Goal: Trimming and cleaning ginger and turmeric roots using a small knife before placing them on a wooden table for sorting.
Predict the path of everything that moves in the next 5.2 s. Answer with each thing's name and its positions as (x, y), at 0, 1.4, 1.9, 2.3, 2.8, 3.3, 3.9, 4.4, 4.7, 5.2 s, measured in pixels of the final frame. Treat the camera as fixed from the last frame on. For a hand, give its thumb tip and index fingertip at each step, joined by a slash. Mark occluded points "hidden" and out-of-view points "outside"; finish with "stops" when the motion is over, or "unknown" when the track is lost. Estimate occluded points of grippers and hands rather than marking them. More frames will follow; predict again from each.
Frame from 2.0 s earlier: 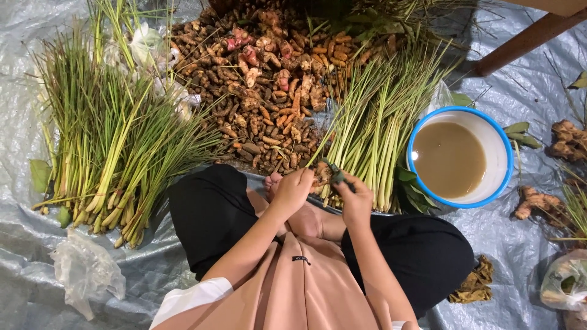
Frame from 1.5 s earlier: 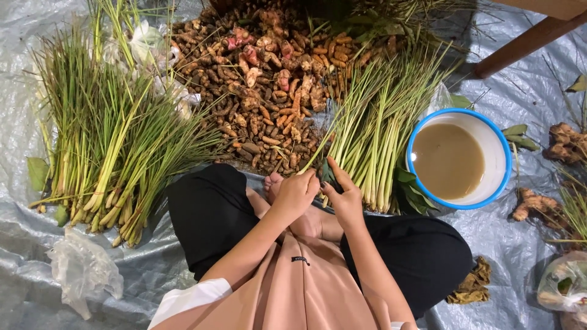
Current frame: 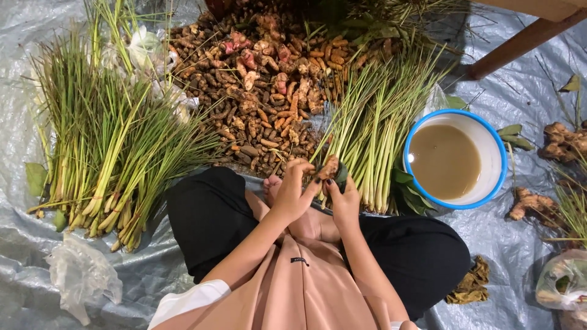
dark green cloth: (340, 176) (325, 180) (337, 177) (346, 176) (337, 180) (347, 185) (318, 184) (327, 180) (319, 191) (325, 201)
knobby reddish-brown ginger root: (326, 171) (312, 182) (324, 189) (327, 192) (322, 184) (320, 183) (313, 192) (312, 185) (311, 190) (316, 209)
left hand: (317, 178)/(312, 168) (316, 187)/(313, 186) (324, 201)/(318, 193) (314, 179)/(325, 190) (333, 193)/(323, 181) (307, 179)/(318, 175) (311, 175)/(315, 190) (301, 159)/(314, 161) (309, 170)/(310, 178) (321, 183)/(314, 189)
right hand: (328, 181)/(332, 172) (334, 185)/(322, 173) (343, 171)/(337, 175) (350, 171)/(347, 180) (342, 179)/(339, 181) (359, 167)/(348, 172) (327, 173)/(323, 183) (339, 173)/(330, 187) (322, 185)/(322, 188) (318, 198)/(316, 209)

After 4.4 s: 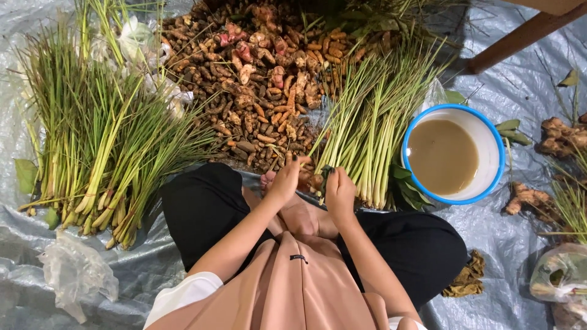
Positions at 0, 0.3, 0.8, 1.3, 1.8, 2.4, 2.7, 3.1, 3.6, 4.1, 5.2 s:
dark green cloth: (327, 175) (318, 186) (324, 196) (338, 210) (344, 124) outside hidden hidden hidden (325, 125) (314, 182)
knobby reddish-brown ginger root: (310, 180) (309, 185) (314, 204) (311, 185) (313, 148) outside outside outside outside outside hidden
left hand: (299, 153)/(312, 156) (308, 165)/(308, 173) (321, 178)/(313, 184) (305, 163)/(306, 168) (291, 142)/(298, 120) (291, 136)/(292, 117) (292, 139)/(295, 124) (293, 140)/(296, 126) (291, 141)/(295, 128) (290, 143)/(292, 132) (295, 175)/(302, 165)
right hand: (339, 168)/(329, 182) (321, 180)/(321, 183) (316, 193)/(314, 203) (319, 190)/(317, 178) (332, 155)/(329, 151) outside outside outside outside (319, 104)/(325, 107) (324, 181)/(319, 171)

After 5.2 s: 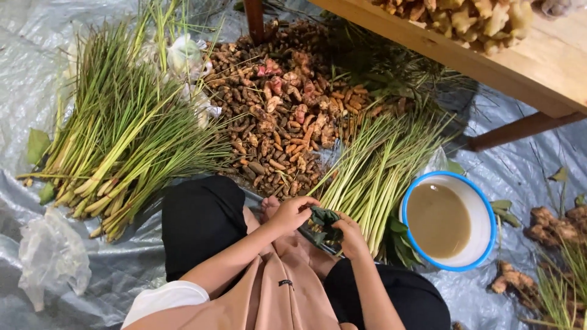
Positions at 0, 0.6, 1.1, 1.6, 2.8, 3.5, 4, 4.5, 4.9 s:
dark green cloth: (325, 223) (353, 204) (348, 203) (361, 200) (347, 213) (343, 210) (342, 211) (333, 211) (332, 211)
knobby tan ginger root: (319, 126) (319, 126) (335, 113) (360, 155) (354, 196) (369, 209) (375, 211) (374, 210) (362, 204)
left hand: (311, 211)/(319, 203) (317, 150)/(317, 141) (329, 119)/(324, 109) (339, 151)/(334, 142) (341, 193)/(333, 198) (351, 200)/(345, 202) (352, 204)/(347, 203) (344, 197)/(341, 204) (343, 194)/(342, 197)
right hand: (333, 224)/(329, 213) (374, 206)/(360, 198) (368, 206)/(354, 201) (379, 201)/(370, 195) (342, 213)/(340, 217) (342, 212)/(338, 214) (340, 213)/(331, 216) (336, 209)/(325, 206) (331, 216)/(328, 212)

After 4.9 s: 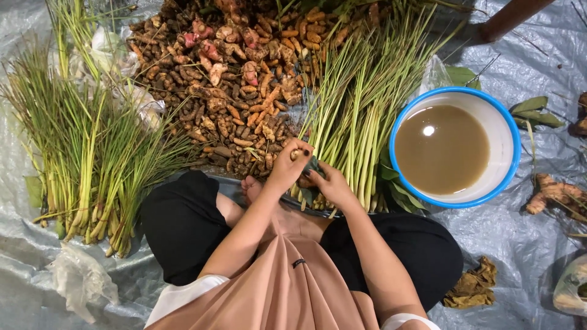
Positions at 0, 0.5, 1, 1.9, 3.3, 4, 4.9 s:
dark green cloth: (312, 168) (332, 158) (324, 165) (327, 166) (342, 162) (325, 171) (324, 175)
knobby tan ginger root: (301, 166) (315, 164) (305, 156) (313, 167) (321, 179) (311, 180) (312, 182)
left hand: (310, 148)/(312, 151) (315, 163)/(320, 151) (307, 157)/(304, 148) (314, 168)/(315, 165) (316, 169)/(310, 185) (306, 159)/(299, 184) (306, 162)/(301, 183)
right hand: (309, 174)/(309, 169) (335, 161)/(331, 159) (323, 162)/(329, 138) (329, 160)/(324, 154) (348, 160)/(341, 149) (327, 165)/(317, 178) (323, 163)/(319, 178)

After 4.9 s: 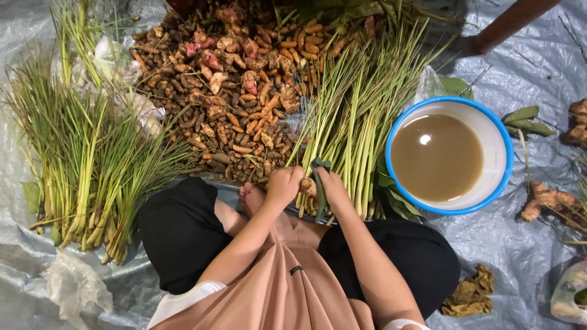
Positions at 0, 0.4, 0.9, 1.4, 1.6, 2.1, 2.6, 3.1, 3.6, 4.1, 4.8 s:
dark green cloth: (319, 180) (314, 177) (340, 174) (345, 188) (342, 188) (296, 178) (315, 166) (305, 169) (314, 174) (326, 167) (311, 172)
knobby tan ginger root: (307, 186) (294, 176) (311, 166) (307, 176) (298, 175) (285, 187) (280, 183) (285, 178) (274, 185) (286, 179) (291, 178)
left hand: (302, 166)/(296, 187) (285, 156)/(282, 179) (329, 173)/(319, 168) (311, 178)/(309, 161) (294, 172)/(294, 161) (274, 180)/(288, 176) (280, 181)/(284, 190) (282, 171)/(291, 166) (276, 183)/(276, 182) (278, 164)/(291, 165) (288, 168)/(293, 177)
right hand: (318, 167)/(315, 183) (320, 170)/(312, 170) (348, 172)/(339, 176) (356, 178)/(345, 181) (345, 176)/(359, 170) (294, 173)/(288, 156) (307, 166)/(318, 163) (305, 172)/(308, 168) (310, 168)/(308, 172) (332, 165)/(332, 147) (305, 169)/(303, 160)

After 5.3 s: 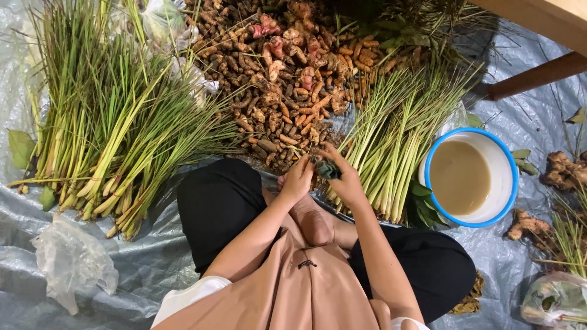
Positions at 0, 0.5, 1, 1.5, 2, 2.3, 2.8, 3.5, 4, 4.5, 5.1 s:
dark green cloth: (327, 170) (341, 162) (333, 170) (342, 154) (344, 166) (331, 171) (340, 168) (340, 167) (350, 172) (346, 161) (337, 173)
knobby tan ginger root: (314, 171) (320, 169) (318, 175) (321, 171) (316, 170) (318, 165) (323, 159) (321, 162) (327, 165) (327, 171) (323, 176)
left hand: (314, 160)/(318, 168) (323, 166)/(317, 171) (321, 165)/(323, 163) (321, 161)/(324, 165) (321, 158)/(318, 168) (314, 164)/(315, 152) (323, 168)/(324, 149) (322, 169)/(317, 160) (328, 170)/(328, 159) (329, 175)/(329, 162) (333, 183)/(311, 159)
right hand: (325, 171)/(327, 143) (340, 146)/(332, 147) (331, 173)/(327, 155) (342, 153)/(337, 155) (349, 150)/(353, 162) (320, 166)/(320, 164) (329, 166)/(329, 169) (326, 169)/(330, 170) (364, 163)/(359, 169) (365, 165)/(356, 160) (346, 164)/(350, 166)

